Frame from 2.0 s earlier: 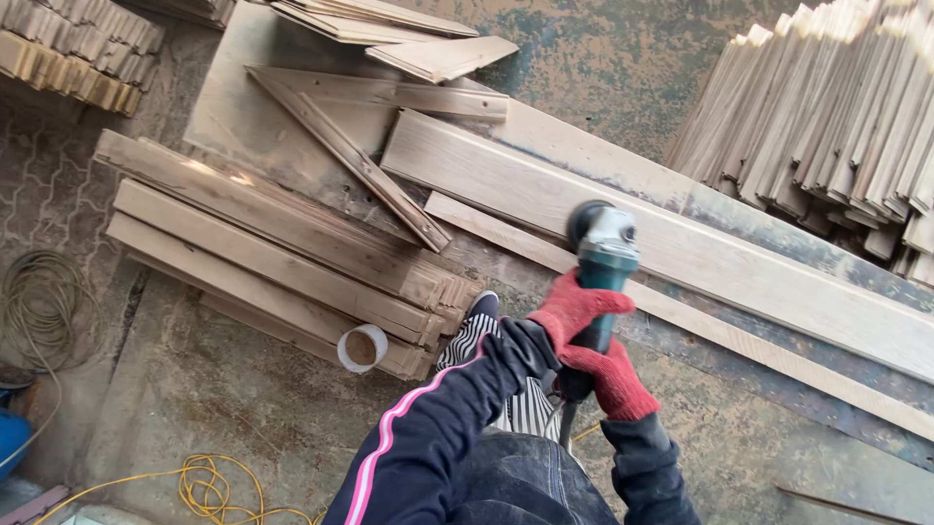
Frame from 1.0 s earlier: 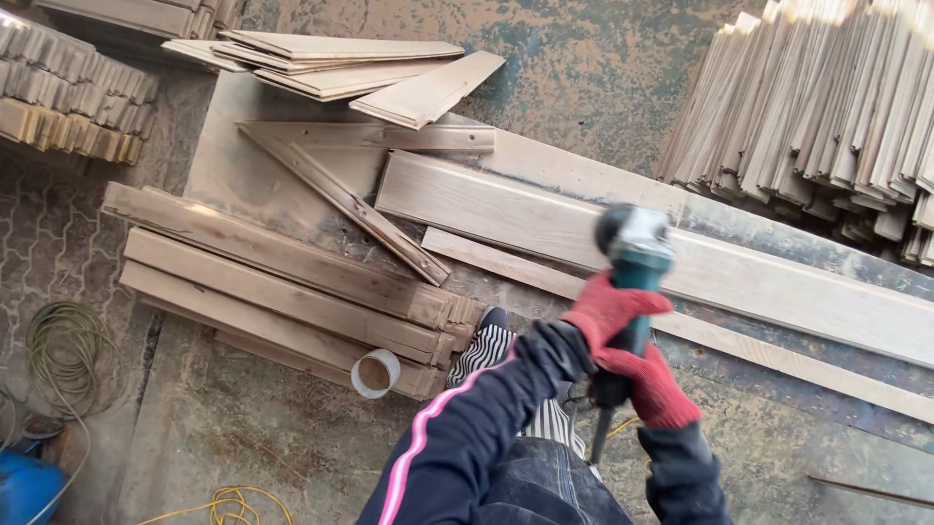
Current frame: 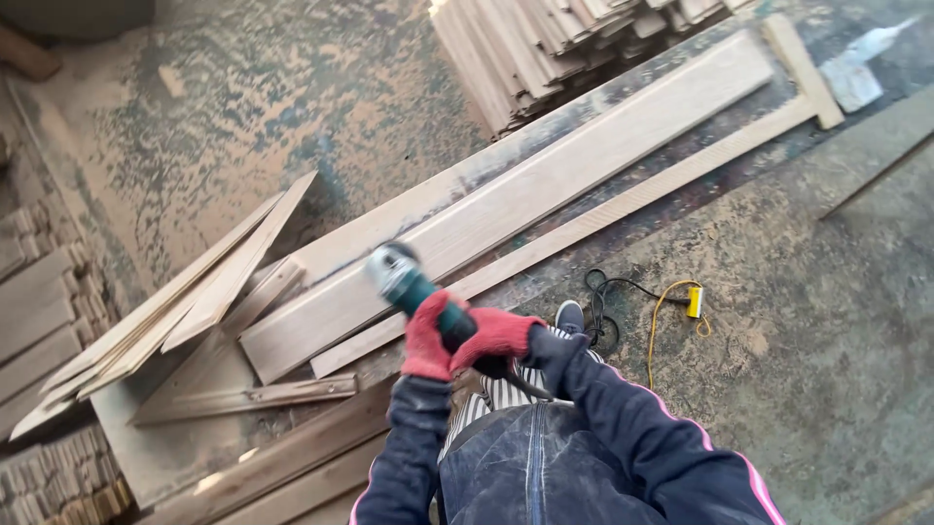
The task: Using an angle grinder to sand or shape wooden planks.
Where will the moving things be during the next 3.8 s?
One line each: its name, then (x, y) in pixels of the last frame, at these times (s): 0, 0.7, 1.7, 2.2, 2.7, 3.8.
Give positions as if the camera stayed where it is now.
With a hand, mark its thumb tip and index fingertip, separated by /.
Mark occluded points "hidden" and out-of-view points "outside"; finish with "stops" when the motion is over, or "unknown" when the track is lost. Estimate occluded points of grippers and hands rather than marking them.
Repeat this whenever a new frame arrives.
teal angle grinder: (419, 298) (823, 332) (839, 394) (828, 304) (798, 206) (818, 223)
long wide grooved wooden plank: (518, 197) (518, 197) (473, 75) (361, 108) (30, 207) (404, 262)
left hand: (445, 290)/(438, 288) (704, 299)/(707, 246) (473, 100)/(463, 91) unknown
right hand: (455, 376)/(455, 347) (757, 372)/(762, 325) (779, 408)/(780, 371) (785, 334)/(772, 294) (778, 246)/(748, 208) (789, 259)/(765, 226)

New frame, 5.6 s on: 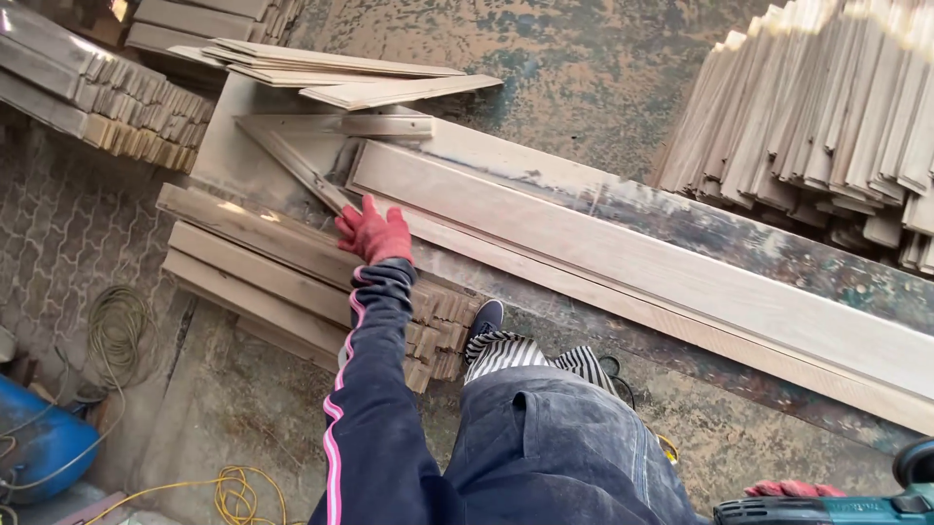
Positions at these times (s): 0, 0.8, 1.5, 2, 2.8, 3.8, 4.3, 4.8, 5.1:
teal angle grinder: (854, 510) (603, 330) (475, 267) (479, 265) (442, 243) (373, 202) (363, 212) (363, 211) (358, 203)
long wide grooved wooden plank: (642, 273) (560, 253) stops
left hand: (398, 208)/(372, 196) (375, 203)/(346, 190) (492, 284)/(494, 273) (477, 278)/(489, 271) (449, 246)/(457, 244) (390, 205)/(393, 206) (382, 212)/(386, 216) (383, 206)/(389, 209) (382, 200)/(389, 203)
right hand: outside/(806, 496) (567, 364)/(576, 325) (437, 338)/(463, 315) (454, 330)/(480, 319) (426, 301)/(452, 296) (360, 258)/(387, 254) (343, 267)/(372, 257) (340, 266)/(371, 253) (338, 258)/(367, 246)

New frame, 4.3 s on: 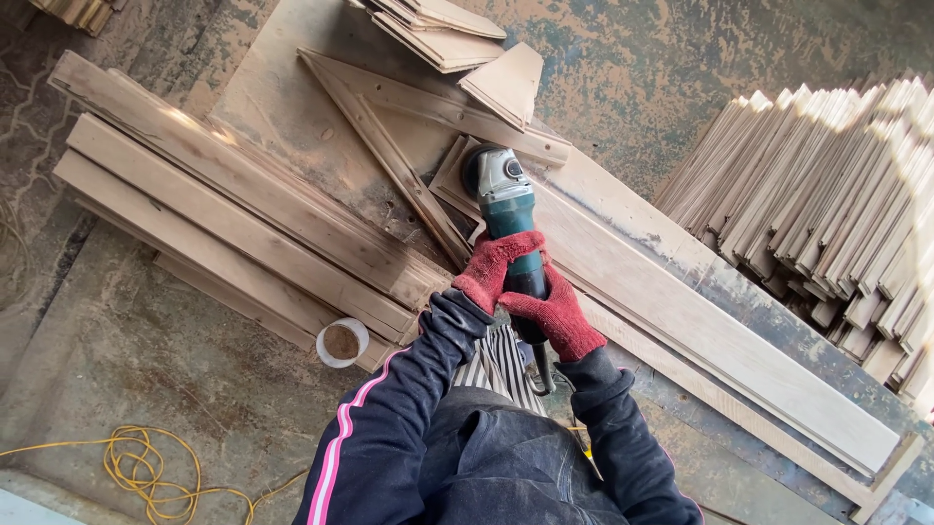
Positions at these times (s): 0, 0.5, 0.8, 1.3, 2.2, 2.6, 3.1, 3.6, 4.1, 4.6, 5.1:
teal angle grinder: (512, 226) (508, 222) (507, 211) (496, 232) (698, 392) (641, 321) (527, 244) (519, 232) (656, 348) (677, 371) (567, 275)
left hand: (536, 234)/(524, 230) (536, 226)/(523, 219) (538, 218)/(525, 212) (532, 237)/(518, 230) (723, 421)/(709, 402) (668, 342)/(651, 323) (555, 257)/(544, 246) (546, 245)/(535, 236) (683, 372)/(666, 352) (702, 399)/(687, 380) (590, 289)/(578, 274)
right hand: (494, 300)/(516, 288) (487, 295)/(511, 280) (488, 286)/(513, 273) (486, 317)/(508, 290) (664, 444)/(659, 430) (611, 380)/(624, 375) (511, 318)/(531, 312) (502, 310)/(524, 301) (626, 406)/(628, 396) (642, 424)/(640, 414) (538, 346)/(560, 336)

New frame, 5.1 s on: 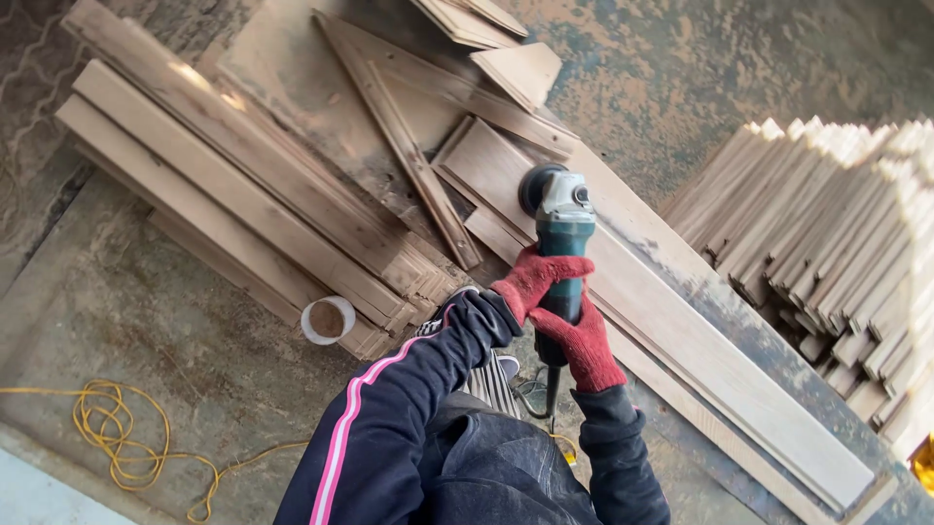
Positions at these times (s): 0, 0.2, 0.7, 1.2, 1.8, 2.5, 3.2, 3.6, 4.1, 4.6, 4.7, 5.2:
teal angle grinder: (562, 249) (524, 204) (576, 259) (520, 205) (621, 312) (549, 237) (684, 382) (617, 305) (694, 394) (590, 287) (560, 263) (563, 285)
left hand: (584, 266)/(574, 252) (552, 220)/(541, 209) (601, 274)/(588, 262) (555, 218)/(542, 211) (642, 333)/(629, 315) (576, 244)/(552, 238) (706, 409)/(687, 389) (646, 330)/(610, 310) (711, 421)/(692, 398) (612, 302)/(595, 293) (582, 276)/(570, 273) (582, 303)/(572, 293)
right hand: (524, 316)/(549, 311) (489, 280)/(518, 272) (542, 330)/(564, 322) (481, 277)/(509, 262) (577, 372)/(589, 361) (535, 314)/(553, 292) (629, 419)/(646, 424) (587, 379)/(603, 364) (636, 425)/(645, 433) (546, 353)/(569, 345) (521, 333)/(546, 321) (525, 358)/(547, 338)

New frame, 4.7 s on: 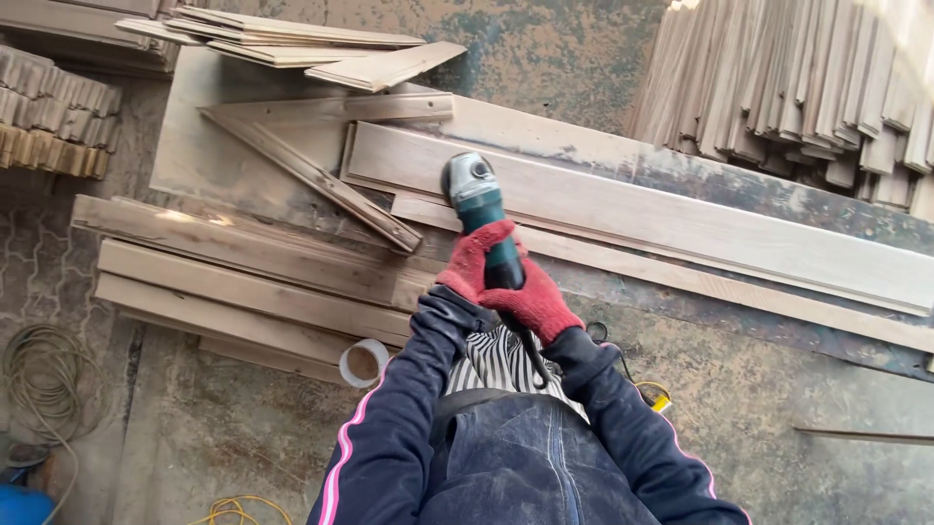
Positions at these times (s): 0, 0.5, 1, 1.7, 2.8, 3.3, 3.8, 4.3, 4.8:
teal angle grinder: (485, 220) (499, 237) (601, 255) (688, 270) (606, 224) (617, 226) (684, 253) (545, 221) (714, 269)
left hand: (512, 221)/(507, 224) (527, 244)/(519, 240) (628, 263)/(612, 253) (714, 285)/(690, 272) (638, 235)/(616, 231) (650, 239)/(633, 238) (717, 270)/(688, 259) (582, 227)/(561, 227) (741, 289)/(714, 274)
right hand: (473, 297)/(502, 277) (487, 317)/(514, 292) (567, 327)/(592, 313) (633, 324)/(653, 330) (577, 303)/(600, 295) (587, 310)/(605, 297) (637, 316)/(656, 320) (541, 311)/(559, 285) (659, 327)/(671, 330)

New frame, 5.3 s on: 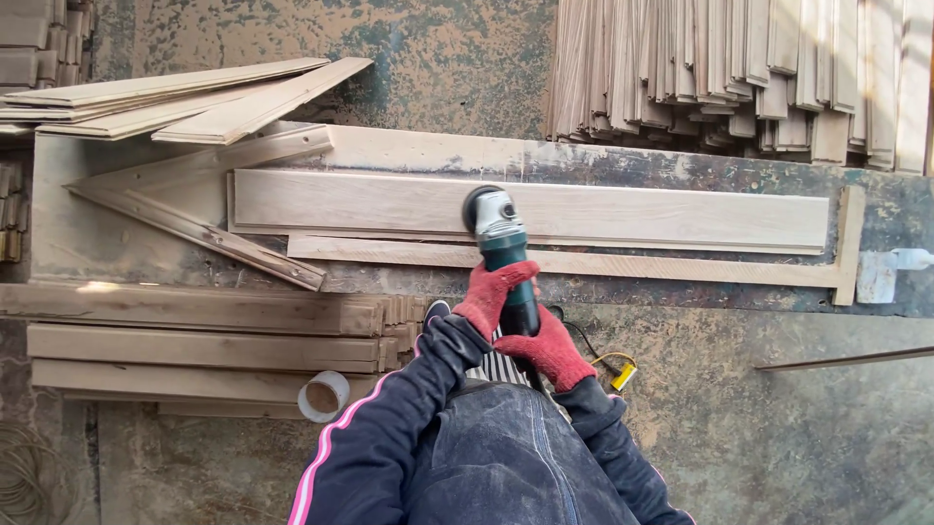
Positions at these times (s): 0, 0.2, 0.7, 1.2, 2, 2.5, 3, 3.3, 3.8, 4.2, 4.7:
teal angle grinder: (506, 261) (520, 263) (538, 260) (478, 260) (517, 250) (338, 216) (492, 224) (618, 256) (481, 225) (292, 215) (344, 219)
left hand: (544, 268)/(523, 260) (557, 273)/(537, 263) (568, 274)/(548, 261) (520, 263)/(500, 258) (546, 259)/(525, 251) (367, 209)/(362, 214) (520, 234)/(505, 224) (642, 278)/(621, 261) (510, 232)/(498, 226) (324, 209)/(327, 214) (371, 218)/(374, 220)
right hand: (492, 344)/(518, 325) (501, 346)/(527, 329) (510, 341)/(532, 331) (478, 349)/(502, 323) (500, 329)/(525, 317) (358, 292)/(387, 283) (479, 291)/(491, 290) (582, 305)/(578, 305) (462, 289)/(472, 289) (289, 278)/(320, 277) (345, 291)/(369, 288)

